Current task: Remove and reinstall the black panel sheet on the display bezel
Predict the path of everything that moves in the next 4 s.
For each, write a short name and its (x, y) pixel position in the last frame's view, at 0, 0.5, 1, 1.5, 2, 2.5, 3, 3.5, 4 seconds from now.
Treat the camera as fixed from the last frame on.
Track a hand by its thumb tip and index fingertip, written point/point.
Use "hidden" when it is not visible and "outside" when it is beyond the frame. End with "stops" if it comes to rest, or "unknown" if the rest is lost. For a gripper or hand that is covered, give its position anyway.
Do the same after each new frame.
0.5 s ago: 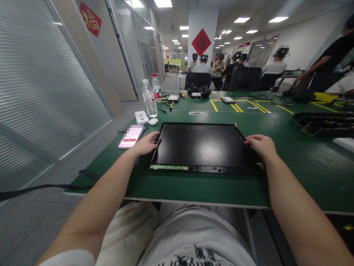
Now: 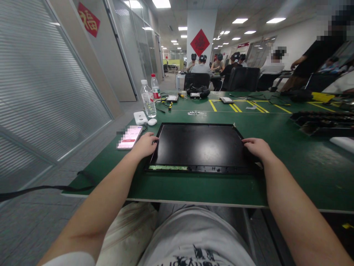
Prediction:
black panel sheet: (200, 146) (201, 145) (200, 145) (199, 145) (197, 142) (198, 144) (198, 142) (198, 138) hidden
left hand: (156, 144)/(159, 141) (157, 145)/(161, 142) (156, 144)/(157, 136) (158, 142)/(160, 140) (159, 136)/(156, 130) (164, 140)/(163, 133) (164, 139)/(163, 131) (164, 135)/(163, 125) unknown

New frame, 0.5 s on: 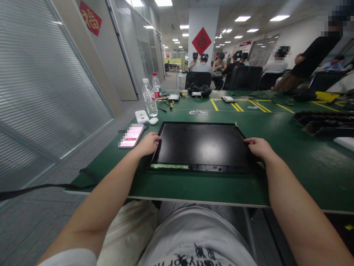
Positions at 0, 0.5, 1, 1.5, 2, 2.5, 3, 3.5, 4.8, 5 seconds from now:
black panel sheet: (202, 144) (201, 144) (201, 144) (199, 141) (199, 143) (199, 141) (199, 137) hidden (266, 119) (278, 122)
left hand: (158, 143)/(162, 141) (157, 142)/(159, 135) (159, 141)/(161, 139) (161, 135)/(158, 129) (165, 139)/(164, 132) (165, 138)/(165, 130) (165, 134)/(164, 123) unknown

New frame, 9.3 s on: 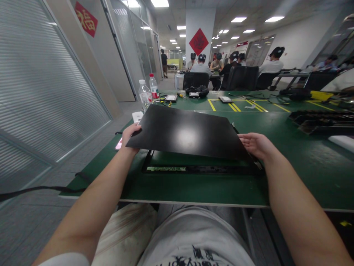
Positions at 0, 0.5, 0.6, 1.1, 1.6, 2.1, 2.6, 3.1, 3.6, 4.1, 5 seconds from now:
black panel sheet: (189, 133) (189, 133) (190, 133) (194, 135) (195, 138) (196, 138) (197, 139) (197, 139) (199, 140) stops
left hand: (141, 126)/(142, 124) (144, 128)/(146, 126) (146, 128)/(148, 125) (150, 130)/(151, 127) (154, 133)/(155, 129) (155, 133)/(156, 130) (157, 134)/(157, 131) (157, 134)/(158, 131) (159, 137)/(160, 136) (159, 138)/(160, 136) (160, 139)/(160, 131)
right hand: (242, 137)/(238, 135) (243, 137)/(243, 133) (244, 137)/(243, 133) (245, 137)/(244, 134) (245, 137)/(245, 136) (246, 137)/(246, 136) (247, 137)/(246, 137) stops

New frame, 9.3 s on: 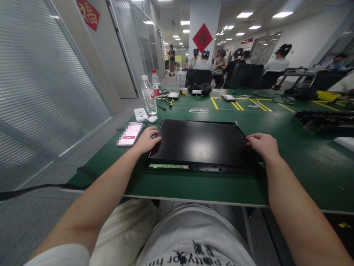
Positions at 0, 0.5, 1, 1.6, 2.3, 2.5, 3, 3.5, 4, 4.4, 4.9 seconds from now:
left hand: (161, 138)/(161, 136) (162, 138)/(162, 136) (162, 139)/(160, 136) (162, 141)/(161, 138) (161, 141)/(161, 139) (162, 141)/(162, 137) (167, 151)/(169, 139) (163, 163)/(173, 145) (163, 162)/(175, 147) (163, 161)/(174, 147) (167, 146)/(168, 139)

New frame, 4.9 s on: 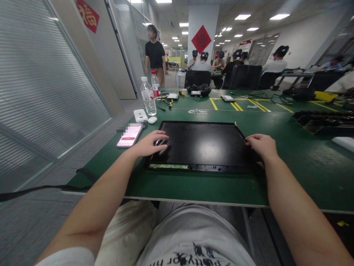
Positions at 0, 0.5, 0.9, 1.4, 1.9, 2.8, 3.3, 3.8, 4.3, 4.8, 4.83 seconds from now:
left hand: (166, 147)/(168, 140) (156, 143)/(160, 140) (156, 144)/(162, 141) (155, 142)/(160, 135) (156, 142)/(155, 138) (159, 138)/(160, 132) (163, 137)/(159, 128) (167, 141)/(156, 127) (167, 143)/(164, 129) (164, 140)/(162, 127) (164, 141)/(162, 127)

